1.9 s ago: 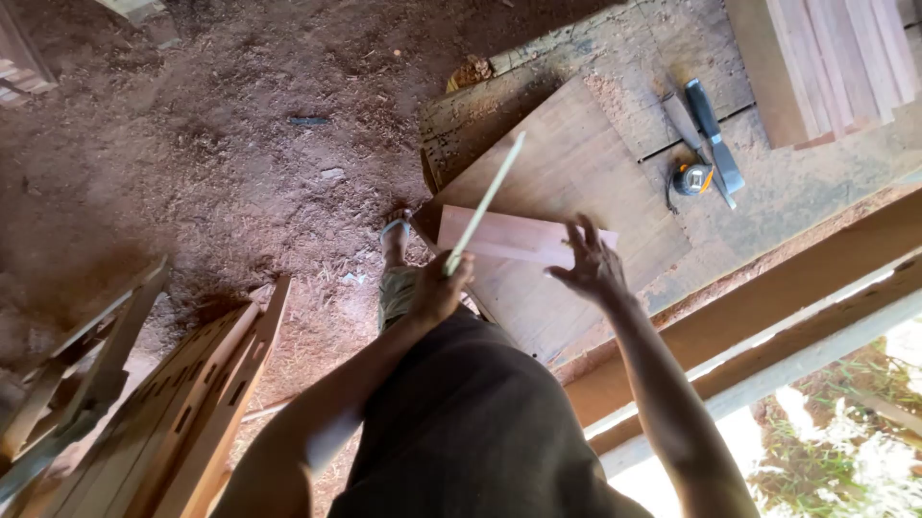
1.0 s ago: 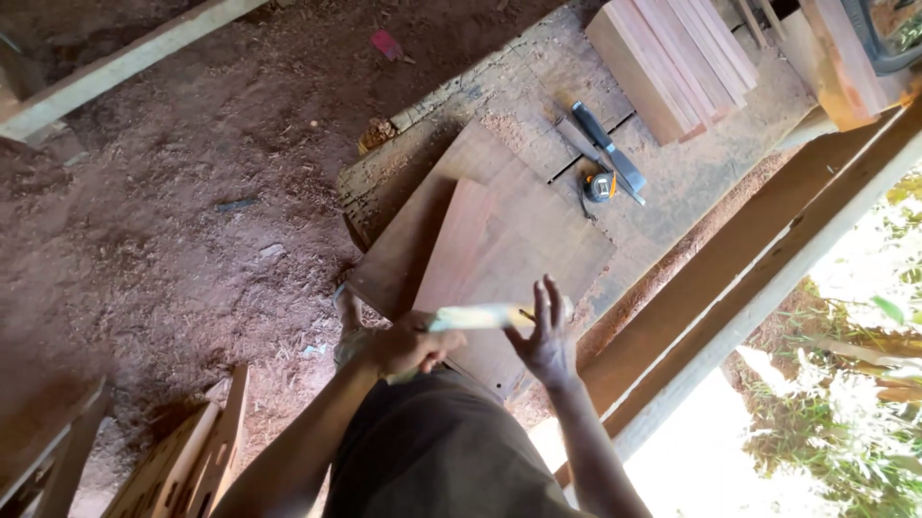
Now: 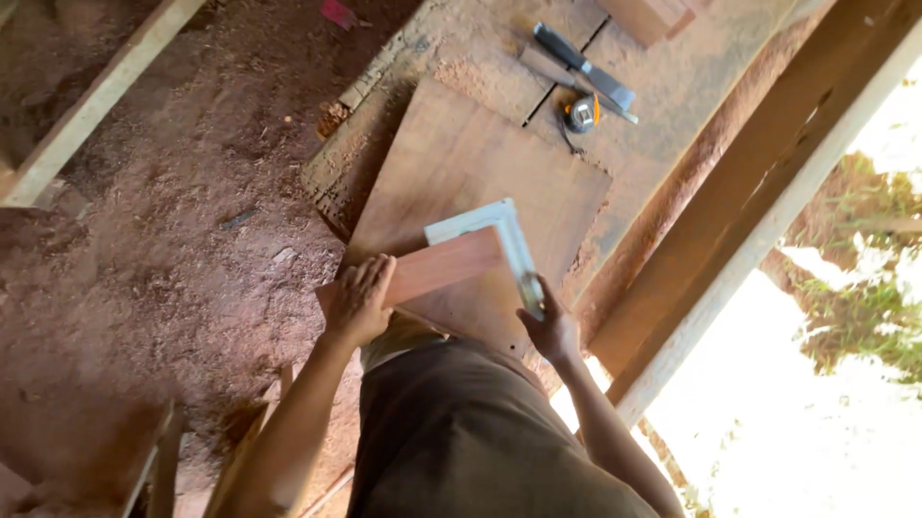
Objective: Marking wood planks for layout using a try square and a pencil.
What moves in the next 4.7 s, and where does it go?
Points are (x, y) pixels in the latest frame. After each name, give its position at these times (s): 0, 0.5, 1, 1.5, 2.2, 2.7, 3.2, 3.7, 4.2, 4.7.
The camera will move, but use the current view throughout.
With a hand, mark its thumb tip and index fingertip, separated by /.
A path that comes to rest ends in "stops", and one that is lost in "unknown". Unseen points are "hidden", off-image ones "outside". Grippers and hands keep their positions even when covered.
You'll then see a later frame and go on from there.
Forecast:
metal try square: (511, 245) (478, 260) (473, 262) (472, 270) (473, 273) (472, 274) (472, 272) (477, 282) stops
black pencil: (540, 304) (503, 310) (496, 281) (496, 284) (497, 288) (496, 289) (495, 290) (547, 270) (490, 245) (502, 250)
left hand: (388, 310)/(393, 257) (452, 293)/(447, 215) (449, 297)/(446, 232) (449, 294)/(447, 235) stops
right hand: (518, 316)/(539, 278) (489, 318)/(494, 285) (492, 288)/(492, 268) (488, 292)/(487, 275) (487, 295)/(487, 277) (487, 294)/(487, 277) (485, 294)/(486, 279) (546, 260)/(534, 252) (484, 246)/(481, 240) (497, 253)/(496, 247)

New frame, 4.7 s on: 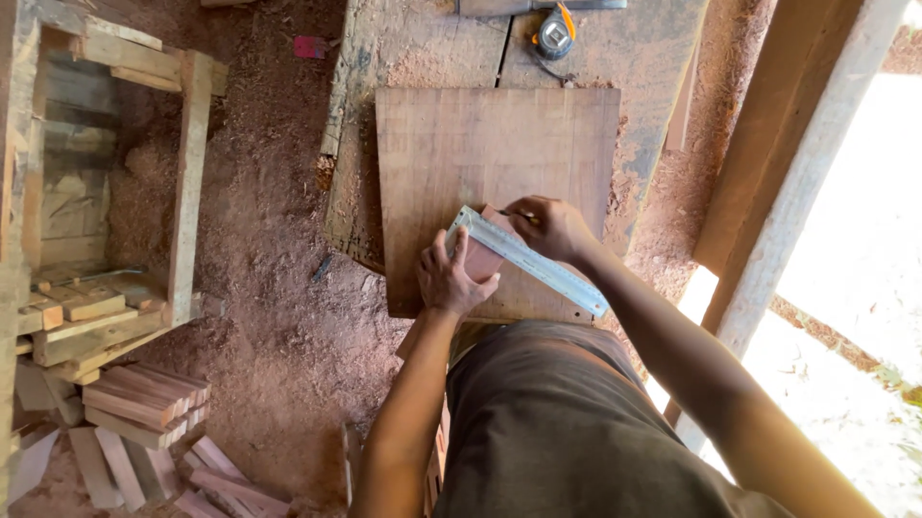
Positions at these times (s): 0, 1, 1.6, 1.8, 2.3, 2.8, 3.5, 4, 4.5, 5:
reddish wood plank: (467, 276) (465, 277) (454, 286) (466, 278) (468, 266) (467, 256) (508, 262) (508, 262) (515, 257) (485, 249)
metal try square: (513, 252) (503, 241) (614, 133) (610, 147) (610, 148) (618, 144) (495, 261) (491, 201) (525, 181) (486, 160)
black pencil: (519, 214) (557, 239) (672, 190) (669, 197) (666, 203) (671, 204) (591, 220) (594, 230) (601, 215) (592, 235)
left hand: (494, 276)/(464, 228) (495, 276)/(459, 228) (449, 349)/(409, 316) (448, 338)/(413, 308) (430, 308)/(410, 291) (433, 292)/(411, 278) (477, 286)/(473, 261) (540, 296)/(537, 257) (559, 275)/(522, 199) (518, 254)/(527, 209)
right hand: (515, 220)/(512, 214) (545, 282)/(541, 245) (616, 220)/(643, 188) (613, 231)/(639, 200) (612, 232)/(640, 201) (612, 230)/(643, 200) (579, 258)/(568, 241) (563, 276)/(558, 255) (571, 239)/(574, 223) (557, 250)/(592, 215)

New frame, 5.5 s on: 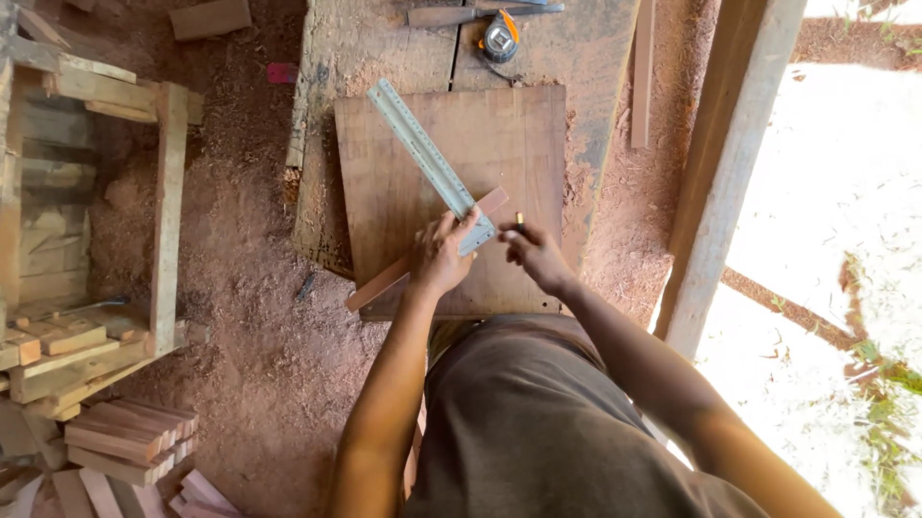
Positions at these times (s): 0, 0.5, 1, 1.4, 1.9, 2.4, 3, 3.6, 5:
black pencil: (519, 227) (502, 247) (504, 245) (504, 245) (503, 245) (549, 210) (506, 222) (522, 233) (506, 251)
right hand: (506, 231)/(499, 229) (486, 232)/(482, 227) (487, 232)/(485, 226) (485, 234)/(485, 228) (483, 233)/(482, 227) (584, 181)/(534, 204) (494, 224)/(494, 222) (504, 234)/(509, 238) (480, 233)/(476, 226)

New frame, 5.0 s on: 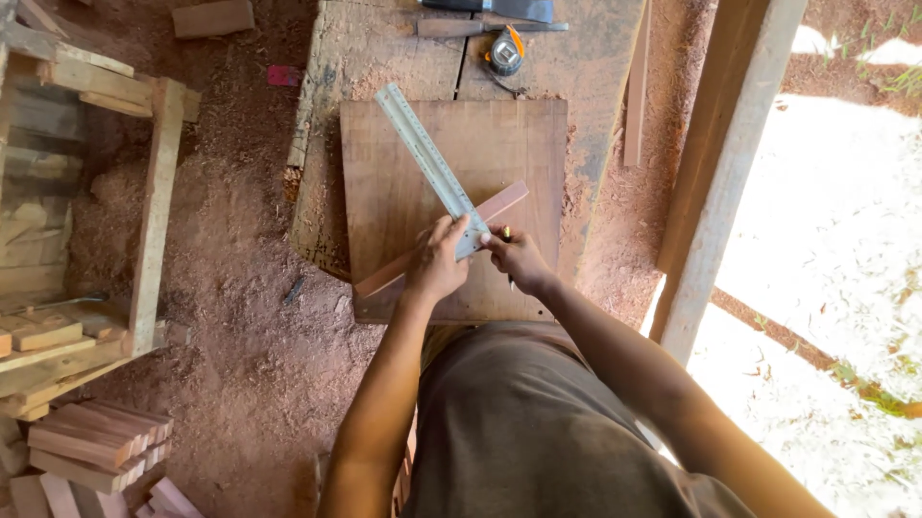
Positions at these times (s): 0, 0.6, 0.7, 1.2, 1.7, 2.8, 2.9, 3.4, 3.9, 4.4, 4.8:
metal try square: (435, 167) (433, 165) (433, 165) (434, 164) (439, 164) (480, 169) (508, 157) (428, 185) (429, 176) stops
black pencil: (509, 256) (510, 257) (508, 257) (551, 207) (508, 224) (550, 236) (573, 226) (505, 268) (502, 269) (523, 208) (493, 231)
left hand: (471, 261)/(467, 218) (471, 262)/(471, 220) (471, 262)/(471, 221) (472, 261)/(472, 223) (473, 262)/(475, 224) (452, 258)/(419, 222) (428, 264)/(399, 231) (466, 277)/(457, 232) (461, 270)/(464, 233) stops
right hand: (483, 237)/(479, 231) (485, 238)/(480, 230) (485, 239)/(481, 230) (563, 187)/(526, 202) (499, 228)/(497, 225) (525, 233)/(522, 225) (548, 226)/(546, 211) (478, 253)/(477, 244) (476, 251)/(475, 243) (559, 179)/(520, 197) (488, 240)/(481, 235)

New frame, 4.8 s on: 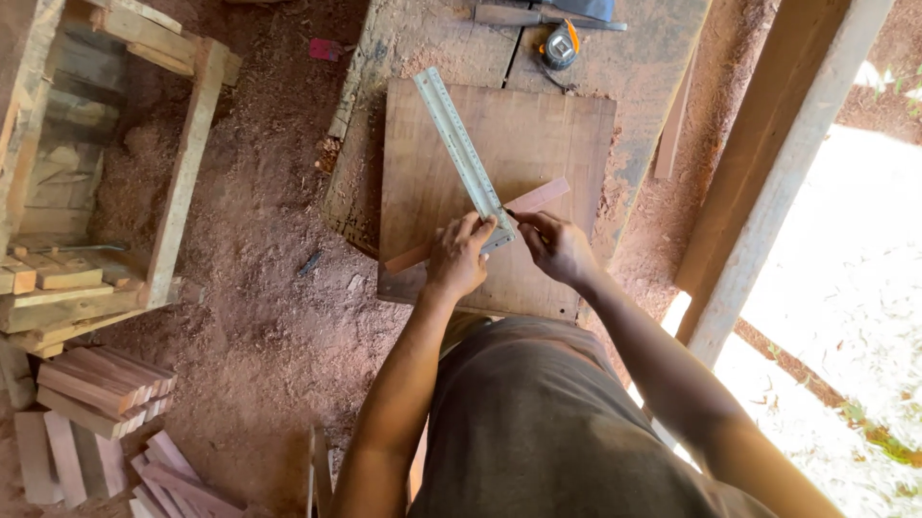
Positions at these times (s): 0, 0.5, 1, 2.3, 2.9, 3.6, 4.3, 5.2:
reddish wood plank: (475, 226) (478, 228) (475, 229) (507, 200) stops
metal try square: (465, 157) (464, 157) (467, 161) (467, 146) stops
black pencil: (526, 219) (531, 224) (526, 256) (527, 249) (531, 251) (533, 251) (535, 198) (556, 240)
left hand: (484, 258)/(495, 222) (485, 259)/(495, 222) (486, 260)/(490, 222) (486, 244)/(493, 203) (487, 245)/(499, 206) stops
right hand: (521, 228)/(513, 221) (527, 229)/(523, 226) (503, 236)/(499, 236) (508, 226)/(506, 219) (510, 222)/(507, 215) (512, 223)/(509, 213) (529, 204)/(524, 189) (539, 240)/(553, 252)

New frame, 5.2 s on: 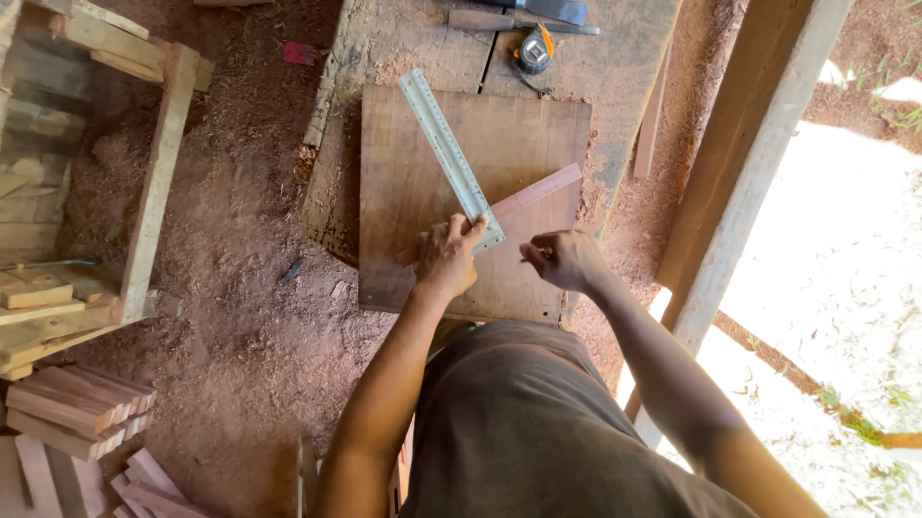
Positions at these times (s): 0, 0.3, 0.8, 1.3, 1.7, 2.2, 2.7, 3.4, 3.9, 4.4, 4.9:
reddish wood plank: (493, 214) (490, 213) (497, 212) (495, 217) (490, 217) (491, 217) (494, 218) (496, 214) (495, 217) (515, 217) (510, 222)
metal try square: (454, 155) (452, 156) (455, 182) (446, 166) (443, 166) (445, 166) (444, 167) (444, 164) (448, 167) (455, 191) (457, 187)
black pencil: (542, 250) (518, 259) (526, 263) (510, 267) (510, 266) (514, 269) (523, 213) (505, 235) (509, 265) (534, 271) (523, 274)
left hand: (470, 258)/(484, 221) (471, 257)/(483, 219) (472, 282)/(451, 228) (463, 265)/(473, 226) (462, 264)/(471, 225) (462, 263)/(472, 227) (463, 265)/(473, 229) (465, 265)/(475, 229) (467, 268)/(472, 225) (489, 281)/(471, 232) (478, 269)/(481, 236)
right hand: (524, 250)/(539, 262) (494, 234)/(487, 232) (500, 251)/(493, 249) (487, 243)/(480, 238) (486, 244)/(479, 236) (485, 245)/(481, 238) (515, 207)/(505, 196) (497, 236)/(490, 228) (490, 243)/(484, 241) (509, 259)/(502, 259) (500, 253)/(491, 249)

